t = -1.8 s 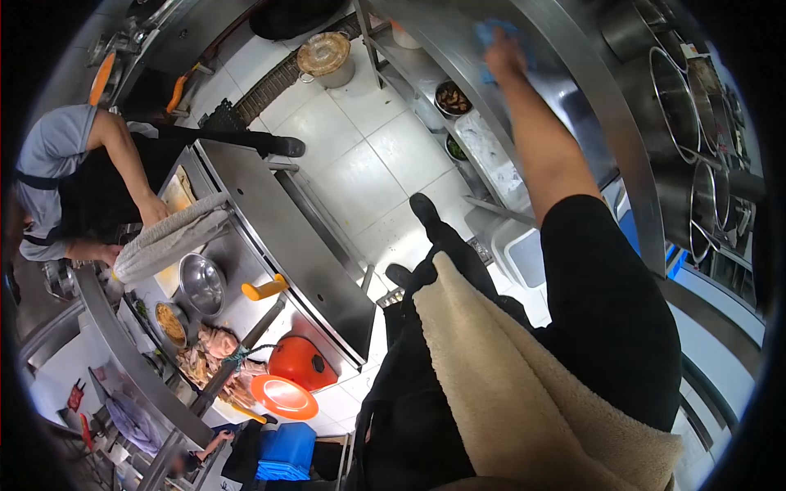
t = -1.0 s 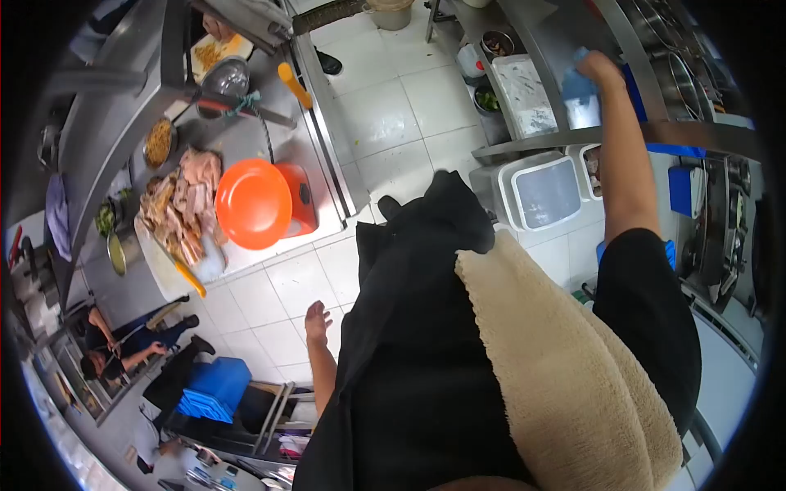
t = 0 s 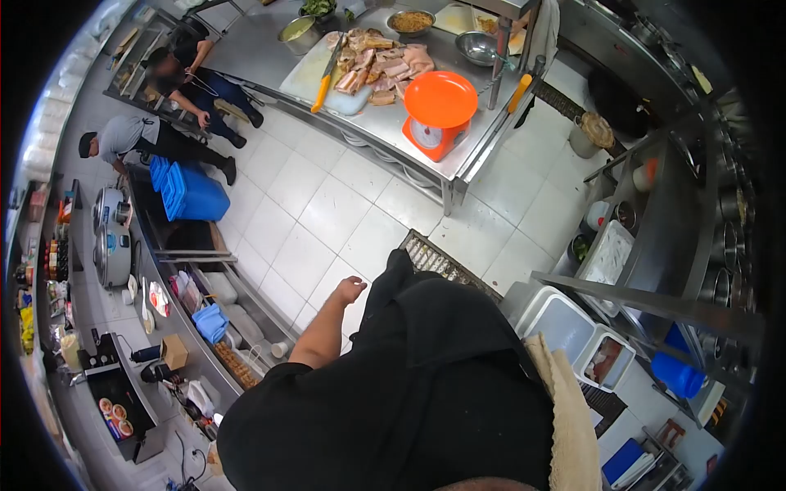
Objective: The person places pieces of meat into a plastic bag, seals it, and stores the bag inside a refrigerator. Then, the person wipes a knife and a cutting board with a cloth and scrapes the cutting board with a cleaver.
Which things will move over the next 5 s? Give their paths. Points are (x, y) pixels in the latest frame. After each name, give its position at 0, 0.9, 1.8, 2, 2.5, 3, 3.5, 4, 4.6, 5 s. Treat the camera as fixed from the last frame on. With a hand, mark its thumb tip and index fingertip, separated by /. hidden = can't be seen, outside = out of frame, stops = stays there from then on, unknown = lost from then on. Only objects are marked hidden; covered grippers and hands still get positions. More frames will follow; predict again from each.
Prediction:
blue cloth: (471, 287) (328, 197) (379, 94) stops
steel pot of chopped pale green vegetables: (300, 33) (300, 33) (300, 33) (301, 32) (277, 32) (322, 79) (324, 89) (547, 327) (641, 315) (677, 308)
left hand: (366, 285)/(361, 283) (314, 176)/(323, 179) (279, 47)/(281, 53) (284, 36)/(280, 44) (263, 39)/(260, 41) (286, 63)/(278, 61) (296, 65)/(293, 64) (395, 114)/(399, 120) (365, 183)/(363, 188) (318, 220)/(313, 227)
right hand: (523, 337)/(523, 338) (436, 226)/(452, 227) (456, 244)/(456, 249) (414, 258)/(418, 265) (423, 211)/(421, 217) (312, 82)/(325, 91) (333, 117)/(338, 116) (534, 349)/(527, 352) (665, 318)/(669, 321) (656, 333)/(659, 329)

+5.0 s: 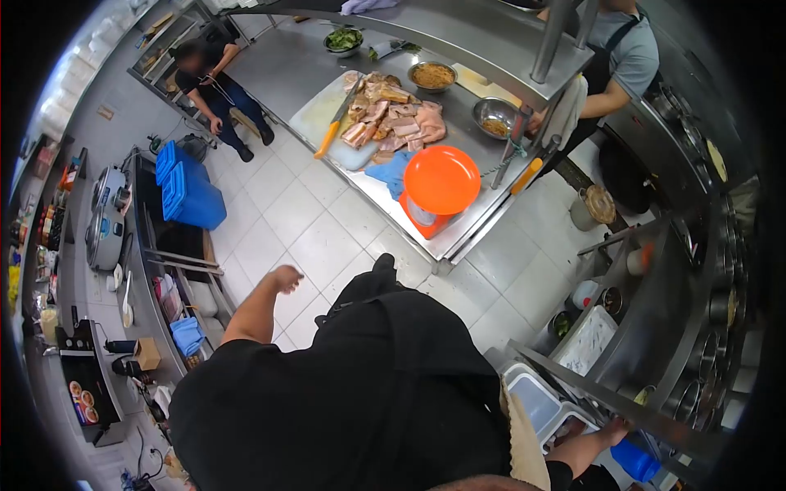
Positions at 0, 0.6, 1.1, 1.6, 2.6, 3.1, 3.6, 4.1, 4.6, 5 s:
steel pot of chopped pale green vegetables: (646, 398) hidden hidden hidden (633, 408) stops
steel bowl of broccoli florets: (344, 41) (344, 41) (346, 41) (344, 42) (429, 164) (640, 322) (655, 359) stops
left hand: (303, 273)/(298, 279) (314, 66)/(317, 72) (336, 50)/(334, 56) (337, 47)/(339, 51) (396, 139)/(403, 144) (523, 216)/(521, 219) (433, 182)/(431, 193) (354, 107)/(359, 111) (338, 61)/(338, 67) (337, 51)/(341, 55)
right hand: (619, 421)/(623, 417) (530, 333)/(526, 335) (460, 295)/(458, 303) (432, 324)/(427, 334) (462, 183)/(452, 177) (639, 348)/(635, 334) (641, 355)/(644, 366) (642, 350)/(641, 346) (529, 330)/(526, 331) (415, 389)/(412, 396)

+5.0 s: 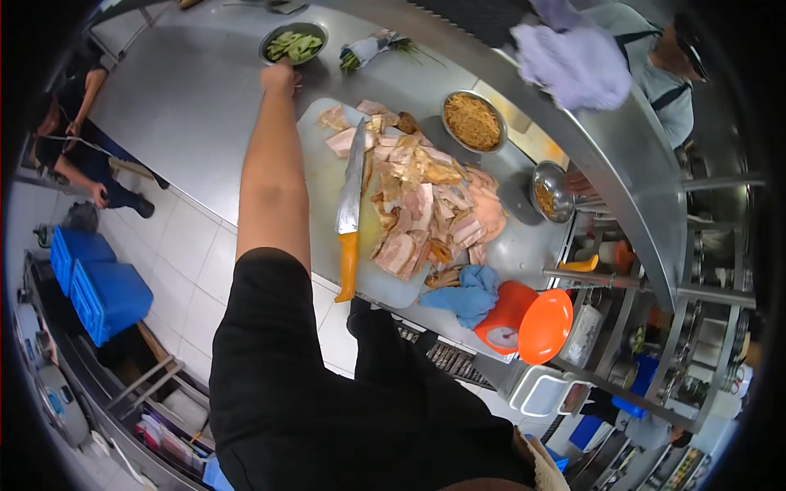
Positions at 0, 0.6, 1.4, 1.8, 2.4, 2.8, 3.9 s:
steel bowl of sliced green vegetables: (293, 45) (369, 230) (625, 369) (612, 362) hidden hidden hidden
left hand: (284, 58)/(289, 65) (304, 220)/(313, 223) (555, 425)/(550, 414) (459, 425)/(443, 418) (365, 462)/(365, 464) outside/(375, 490) outside
right hand: (502, 446)/(499, 450) (574, 386)/(587, 369) (612, 383)/(613, 381) (599, 354)/(601, 358) (461, 387)/(459, 380) (375, 439)/(374, 430) (381, 442)/(381, 436)

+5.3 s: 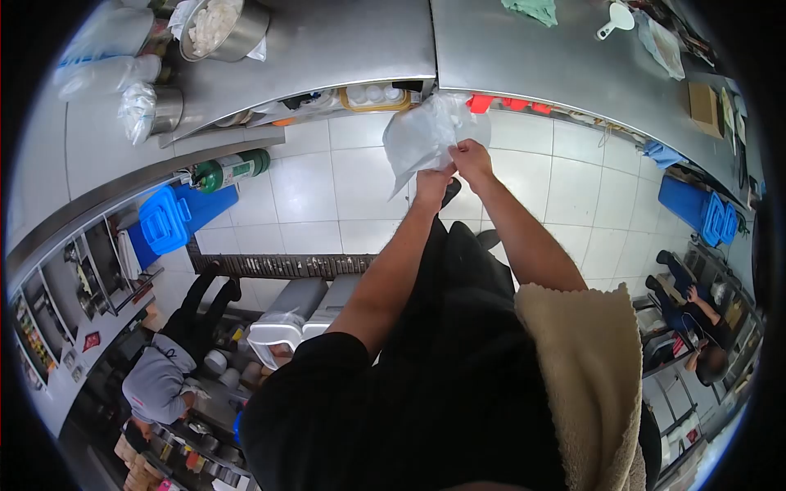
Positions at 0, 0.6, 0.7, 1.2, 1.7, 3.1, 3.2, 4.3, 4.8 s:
clear plastic bag: (424, 139) (431, 139) (436, 139) (427, 141) (448, 183) (599, 365) (600, 369) (619, 403) (596, 411)
left hand: (455, 163)/(452, 159) (453, 166)/(456, 169) (440, 167)/(445, 171) (407, 158)/(438, 166) (478, 203)/(486, 203) (627, 383)/(629, 383) (638, 371)/(640, 371) (625, 431)/(628, 427) (616, 430)/(613, 430)
right hand: (445, 148)/(456, 147) (459, 133)/(461, 128) (475, 112)/(474, 116) (459, 190)/(463, 187) (487, 253)/(493, 248) (599, 428)/(600, 425) (594, 434)/(594, 432) (565, 430)/(550, 439) (565, 439)/(550, 439)

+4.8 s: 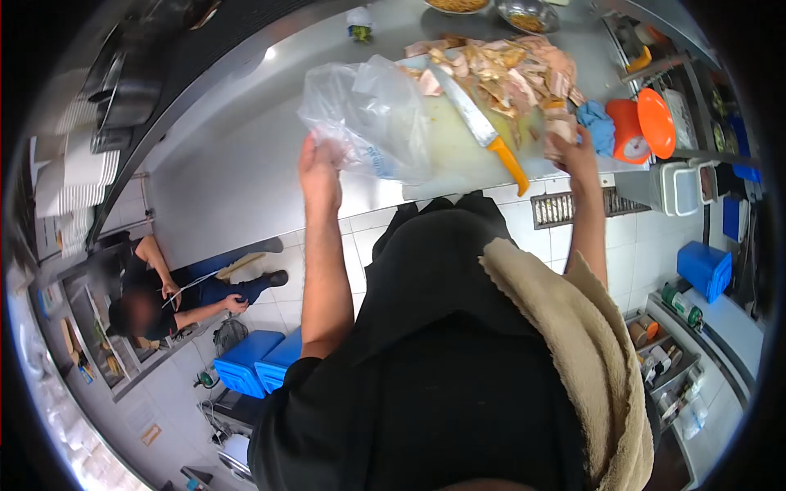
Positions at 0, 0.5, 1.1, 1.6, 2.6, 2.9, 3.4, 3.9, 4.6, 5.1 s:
clear plastic bag: (366, 119) (366, 130) (357, 129) (352, 123) (344, 123) (346, 126) (360, 122) (360, 124) (352, 131) (350, 133)
stack of pork belly slices: (560, 133) (373, 125) (359, 127) (359, 127) (359, 127) (359, 127) (359, 127) (359, 127) (359, 127) (355, 118)
handful of browned meat pieces: (489, 61) (489, 61) (498, 62) (485, 67) (358, 101) (344, 158) (344, 158) (344, 158) (344, 158) (338, 149)
left hand: (328, 143)/(324, 129) (319, 150)/(329, 137) (337, 156)/(297, 156) (333, 171)/(318, 163) (319, 159)/(315, 144) (313, 170)/(304, 154) (325, 164)/(324, 154) (325, 160)/(324, 152) (309, 163)/(306, 151) (302, 164)/(292, 155)
right hand: (548, 132)/(568, 124) (376, 139)/(378, 108) (487, 73)/(495, 33) (486, 72)/(476, 45) (351, 120)/(342, 89) (400, 102)/(396, 94) (540, 51)/(567, 44) (517, 88)/(535, 67) (516, 126)/(513, 77) (527, 102)/(525, 76)

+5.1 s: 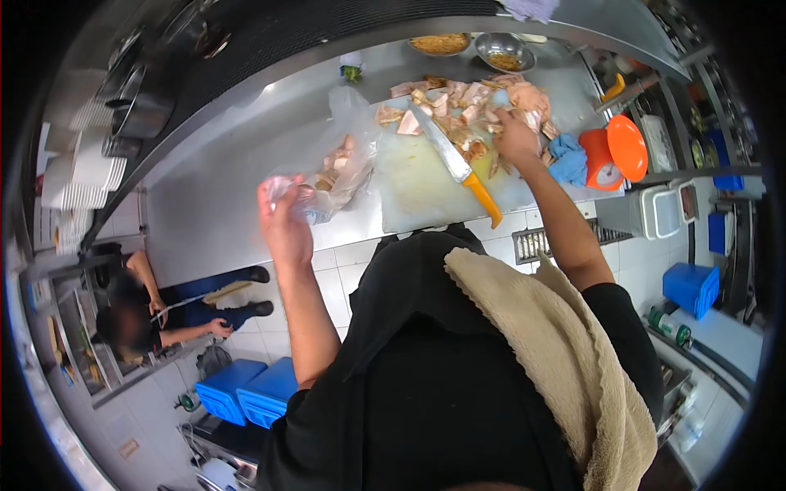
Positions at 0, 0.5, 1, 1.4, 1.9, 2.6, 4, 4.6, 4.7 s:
clear plastic bag: (334, 166) (323, 177) (328, 177) (336, 168) (354, 166) (331, 171) (342, 160) (344, 165) (338, 168)
large handful of meat slices: (504, 126) (476, 95) (325, 192) (332, 187) (329, 187) (325, 187) hidden hidden hidden
handful of meat scraps: hidden hidden (459, 99) (477, 96) (461, 98) (491, 103) (335, 174) hidden hidden
small handful of meat scraps: hidden hidden (487, 156) (487, 156) (487, 156) (487, 156) (470, 147) (496, 129) (492, 120)
left hand: (291, 191)/(283, 183) (293, 205)/(290, 209) (279, 205)/(277, 206) (280, 209)/(278, 208) (292, 199)/(289, 200) (291, 206)/(286, 200) (303, 202)/(295, 185) (291, 212)/(283, 193) (291, 217)/(283, 198)
right hand: (500, 138)/(499, 114) (468, 94)/(477, 75) (332, 198)/(323, 181) (454, 95)/(474, 75) (454, 127)/(451, 100) (489, 90)/(478, 89) (473, 164)/(460, 143) (485, 142)/(486, 120) (479, 134)/(478, 112)

